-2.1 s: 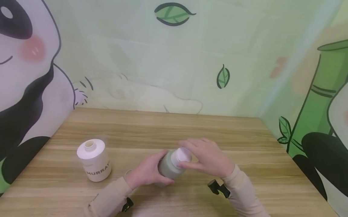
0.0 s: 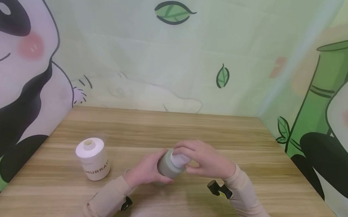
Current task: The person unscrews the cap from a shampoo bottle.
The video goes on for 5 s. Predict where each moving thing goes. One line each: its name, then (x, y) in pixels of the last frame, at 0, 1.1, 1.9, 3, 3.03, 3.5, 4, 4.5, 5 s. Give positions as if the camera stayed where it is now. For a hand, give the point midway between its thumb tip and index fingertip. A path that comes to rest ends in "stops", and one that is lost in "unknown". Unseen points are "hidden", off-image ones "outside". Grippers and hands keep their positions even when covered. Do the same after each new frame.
gray-green shampoo bottle: (169, 166) (169, 166) (170, 166) (173, 167) (174, 166) (186, 150) (200, 139) (214, 140) (221, 145)
white bottle cap: (181, 159) (181, 158) (181, 157) (200, 144) (202, 143) (223, 138) (238, 138) (247, 146) (249, 151)
left hand: (172, 163) (172, 164) (172, 164) (174, 163) (175, 162) (188, 144) (202, 134) (216, 134) (222, 139)
right hand: (176, 156) (178, 155) (172, 154) (192, 142) (194, 141) (215, 136) (230, 136) (238, 142) (239, 147)

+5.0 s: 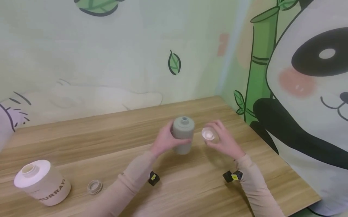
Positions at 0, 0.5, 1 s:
gray-green shampoo bottle: (183, 135) (186, 139) (186, 142)
white bottle cap: (209, 134) (207, 142) (207, 146)
left hand: (183, 129) (186, 132) (186, 135)
right hand: (200, 132) (199, 140) (199, 143)

